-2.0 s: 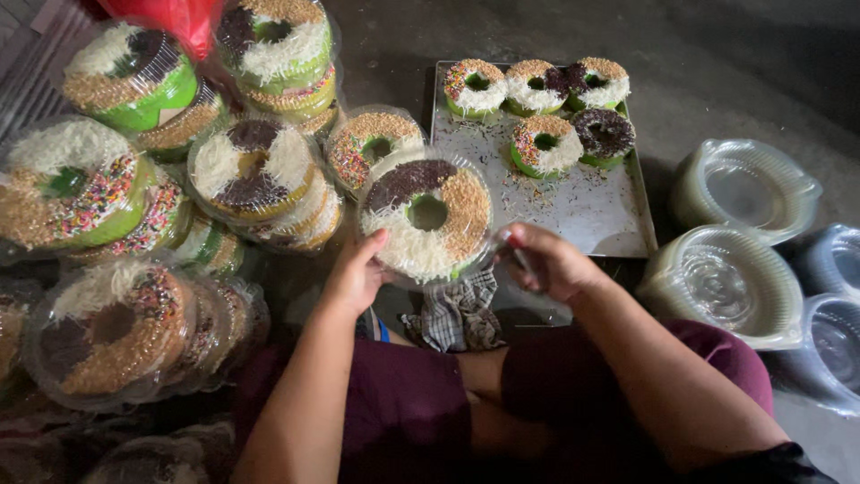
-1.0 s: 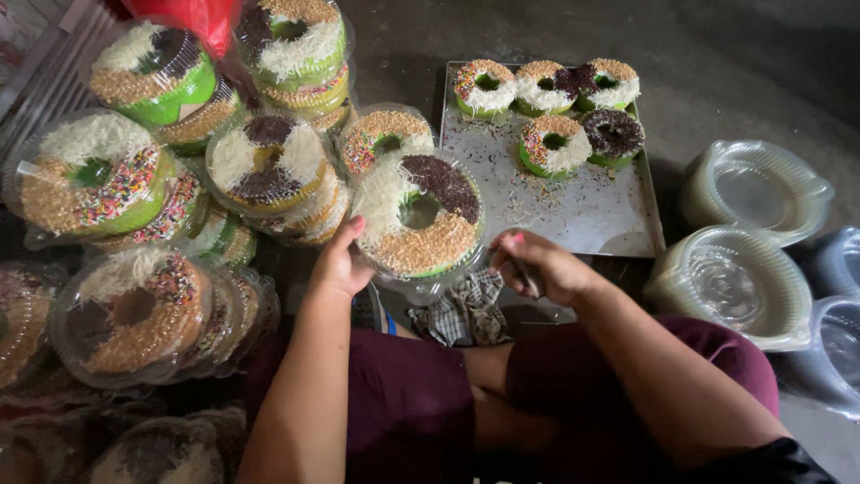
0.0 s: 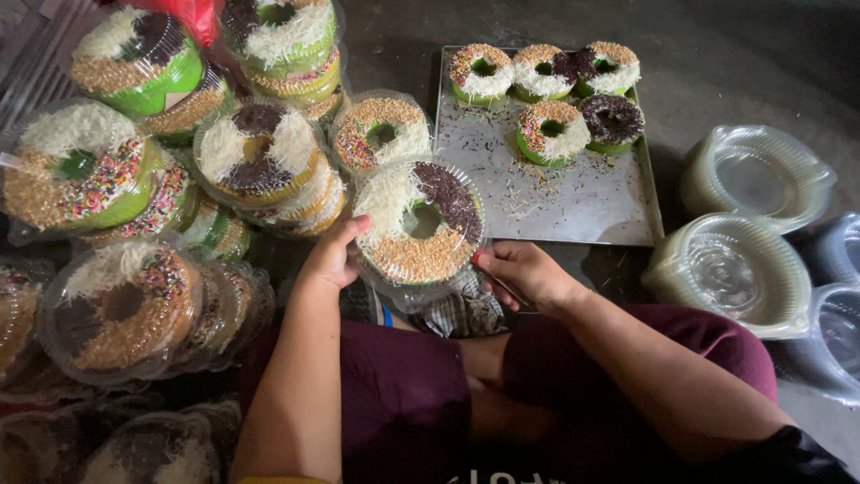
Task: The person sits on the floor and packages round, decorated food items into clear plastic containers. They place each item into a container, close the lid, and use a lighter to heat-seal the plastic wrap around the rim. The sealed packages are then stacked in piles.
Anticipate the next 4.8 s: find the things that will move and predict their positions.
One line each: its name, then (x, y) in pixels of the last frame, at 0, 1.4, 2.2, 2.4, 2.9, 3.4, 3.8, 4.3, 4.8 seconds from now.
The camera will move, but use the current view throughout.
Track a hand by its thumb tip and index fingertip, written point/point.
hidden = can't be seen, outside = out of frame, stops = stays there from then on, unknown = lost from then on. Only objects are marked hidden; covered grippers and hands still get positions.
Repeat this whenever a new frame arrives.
packaged ring cake with chocolate, cheese and nuts: (421, 226) (426, 192) (432, 213) (431, 213) (417, 201) (457, 286) (415, 115) (377, 112) (379, 113)
small red and metal stapler: (500, 278) (502, 234) (517, 267) (511, 268) (489, 290) (491, 295) stops
left hand: (360, 222)/(373, 199) (387, 206)/(382, 175) (388, 220)/(382, 187) (386, 220)/(380, 185) (379, 204)/(381, 182) (423, 231)/(444, 221) (350, 181)/(368, 156) (356, 188)/(362, 164) (396, 206)/(405, 196)
right hand: (478, 254)/(485, 275) (475, 238)/(491, 225) (496, 248)/(499, 263) (489, 245)/(500, 263) (474, 277)/(476, 260) (515, 228)/(491, 235) (479, 111)/(468, 118) (425, 103)/(431, 121) (453, 204)/(456, 202)

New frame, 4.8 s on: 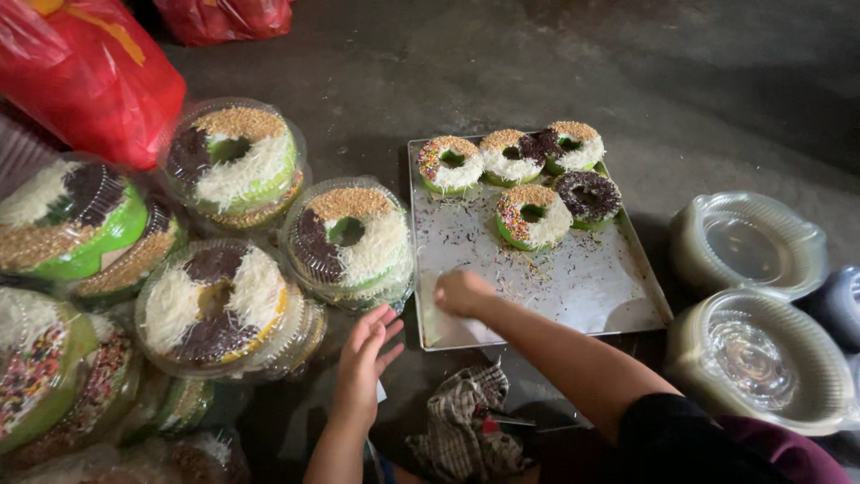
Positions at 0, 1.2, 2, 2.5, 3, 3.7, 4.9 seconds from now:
ring cake with rainbow sprinkles, cheese and nuts: (532, 216) (532, 216) (532, 216) (532, 216) (532, 216) (532, 216) (501, 268)
stack of whitish clear container bases: (759, 358) (759, 358) (764, 321) (714, 232) stops
stack of bluish clear container bases: outside outside outside outside outside (700, 362) (717, 368)
left hand: (377, 325)/(386, 307) (392, 319)/(398, 305) (510, 352)/(510, 346) (531, 358)/(537, 342) (773, 371)/(766, 353) (648, 350)/(625, 314) (459, 296)/(473, 293)
right hand: (437, 297)/(440, 293) (477, 333)/(478, 323) (750, 388)/(747, 368) (709, 280)/(702, 260) outside (716, 409)/(734, 402) (497, 292)/(494, 239)

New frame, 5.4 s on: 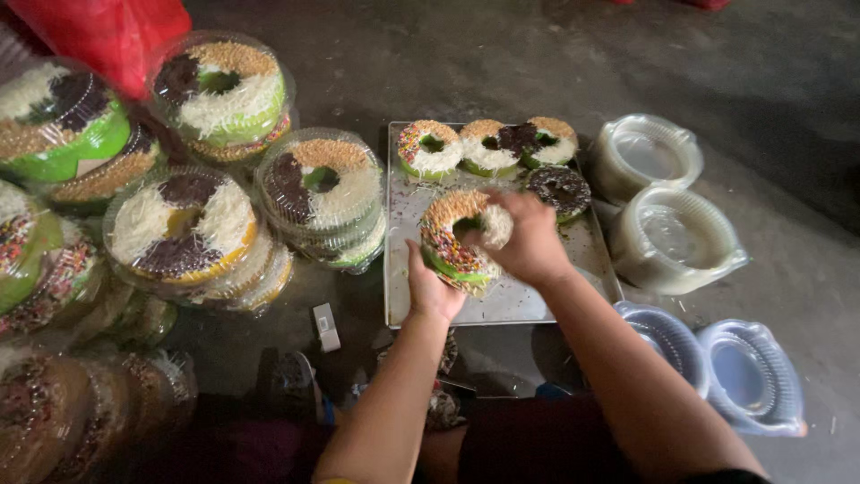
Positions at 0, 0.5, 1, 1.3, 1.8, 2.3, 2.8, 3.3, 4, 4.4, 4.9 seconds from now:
ring cake with rainbow sprinkles, cheese and nuts: (465, 237) (453, 236) (464, 234) (473, 234) (462, 234) (489, 234) (648, 300) (643, 346) stops
clear plastic container lid: hidden hidden hidden hidden hidden hidden hidden hidden (726, 357) (722, 359) (765, 359)
left hand: (407, 239)/(447, 223) (403, 237)/(436, 219) (413, 237)/(439, 224) (421, 242)/(446, 230) (406, 239)/(445, 227) (417, 236)/(459, 215) (590, 279)/(605, 278) (584, 324)/(584, 322) (585, 326)/(588, 319) (577, 329)/(581, 320) (573, 318)/(580, 304)
right hand: (478, 239)/(487, 194) (499, 223)/(480, 217) (498, 236)/(493, 234) (498, 230)/(482, 228) (487, 240)/(475, 234) (560, 205)/(529, 216) (730, 289)/(692, 299) (694, 331)/(678, 341) (757, 386)/(773, 387) (752, 408)/(785, 416) (785, 383)/(809, 388)

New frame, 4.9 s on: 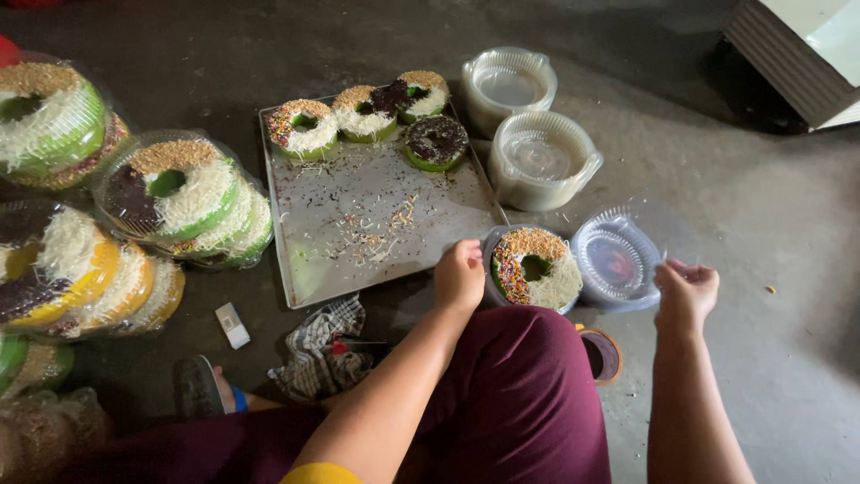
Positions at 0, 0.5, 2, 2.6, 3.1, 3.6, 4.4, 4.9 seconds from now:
ring cake with rainbow sprinkles, cheese and nuts: (535, 269) (535, 269) (533, 233) (303, 236) (288, 271) (283, 281) (333, 299) (333, 300)
clear plastic container lid: (642, 249) (626, 238) (662, 202) (396, 104) (326, 250) (310, 269) (349, 293) (351, 295)
clear plastic container base: (532, 272) (533, 272) (533, 241) (321, 242) (311, 277) (309, 285) (348, 307) (349, 309)
left hand: (473, 256)/(476, 242) (480, 262)/(473, 244) (476, 238)/(486, 214) (221, 241)/(273, 220) (193, 277)/(269, 247) (237, 281)/(265, 258) (287, 303)/(296, 262) (292, 300)/(306, 262)
right hand: (659, 264)/(680, 263) (637, 266)/(610, 259) (651, 236)/(614, 226) (418, 140)/(389, 155) (367, 271)/(348, 211) (360, 301)/(334, 245) (377, 210)/(366, 236) (368, 217)/(375, 227)

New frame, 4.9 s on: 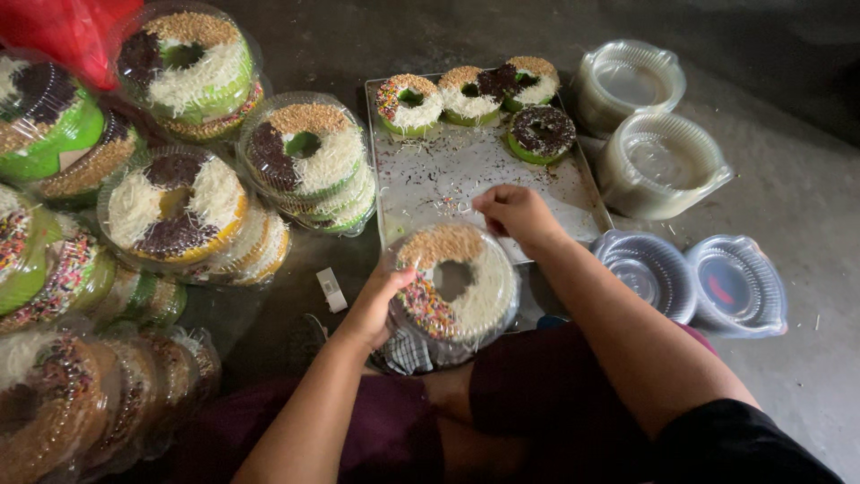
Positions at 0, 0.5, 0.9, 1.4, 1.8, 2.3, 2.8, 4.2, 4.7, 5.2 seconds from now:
ring cake with rainbow sprinkles, cheese and nuts: (453, 281) (422, 244) (413, 237) (402, 224) (392, 217) (387, 216) (384, 217) (387, 218) (390, 219) (404, 215)
small red and metal stapler: (452, 327) (452, 327) (452, 327) (452, 327) (452, 327) (449, 322) (453, 275) (461, 272) (461, 271) (479, 224)
clear plastic container lid: (453, 277) (422, 240) (413, 233) (402, 221) (392, 214) (387, 214) (384, 214) (386, 215) (389, 217) (404, 212)
clear plastic container base: (453, 290) (421, 253) (412, 246) (402, 233) (392, 227) (388, 226) (385, 226) (387, 227) (390, 229) (405, 226)
left hand: (406, 274)/(414, 238) (381, 253)/(369, 217) (375, 250)/(372, 220) (372, 245)/(356, 222) (365, 239)/(341, 214) (363, 240)/(344, 219) (356, 238)/(335, 216) (364, 239)/(333, 217) (365, 241)/(339, 217) (372, 245)/(351, 219)
right hand: (474, 200)/(478, 211) (490, 190)/(485, 200) (484, 210)/(490, 182) (447, 342)/(438, 325) (470, 234)/(459, 249) (457, 338)/(448, 302) (449, 296)/(446, 281) (453, 240)/(443, 260) (446, 247)/(448, 264) (463, 231)/(472, 236)

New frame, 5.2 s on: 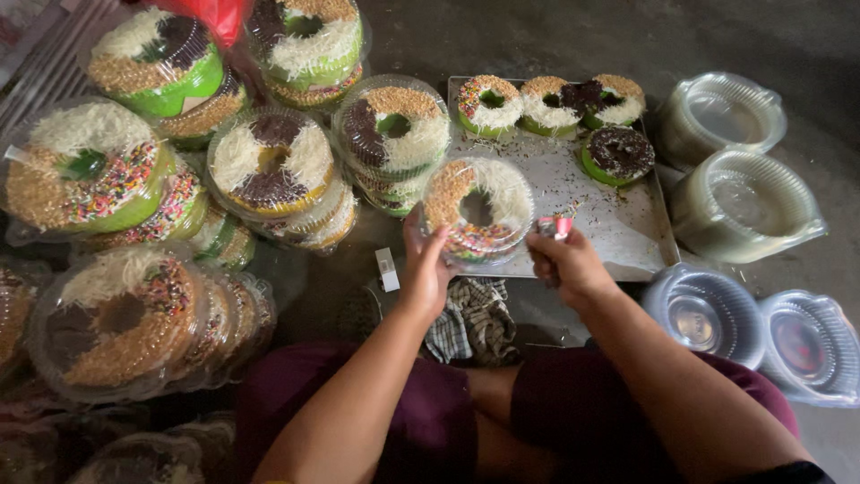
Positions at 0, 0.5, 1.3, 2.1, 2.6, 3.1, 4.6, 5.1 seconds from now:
ring cake with rainbow sprinkles, cheese and nuts: (477, 210) (501, 237) (460, 208) (454, 208) (450, 206) (454, 205) (451, 207) (447, 206)
small red and metal stapler: (552, 231) (583, 206) (500, 291) (501, 287) (518, 320) (516, 304) (494, 286) (556, 333)
clear plastic container lid: (477, 207) (501, 234) (460, 205) (454, 205) (450, 203) (454, 203) (451, 205) (447, 203)
clear plastic container base: (476, 221) (500, 246) (459, 217) (453, 217) (449, 216) (454, 215) (450, 217) (446, 215)
left hand: (443, 233)/(422, 206) (471, 240)/(457, 213) (454, 232)/(403, 210) (451, 233)/(400, 214) (430, 226)/(406, 209) (434, 224)/(403, 211) (444, 235)/(395, 215) (434, 230)/(393, 216)
right hand: (530, 236)/(538, 243) (565, 211)/(561, 211) (494, 259)/(481, 275) (491, 258)/(485, 279) (516, 338)/(511, 314) (514, 304)/(508, 299) (490, 258)/(480, 276) (551, 327)/(555, 321)

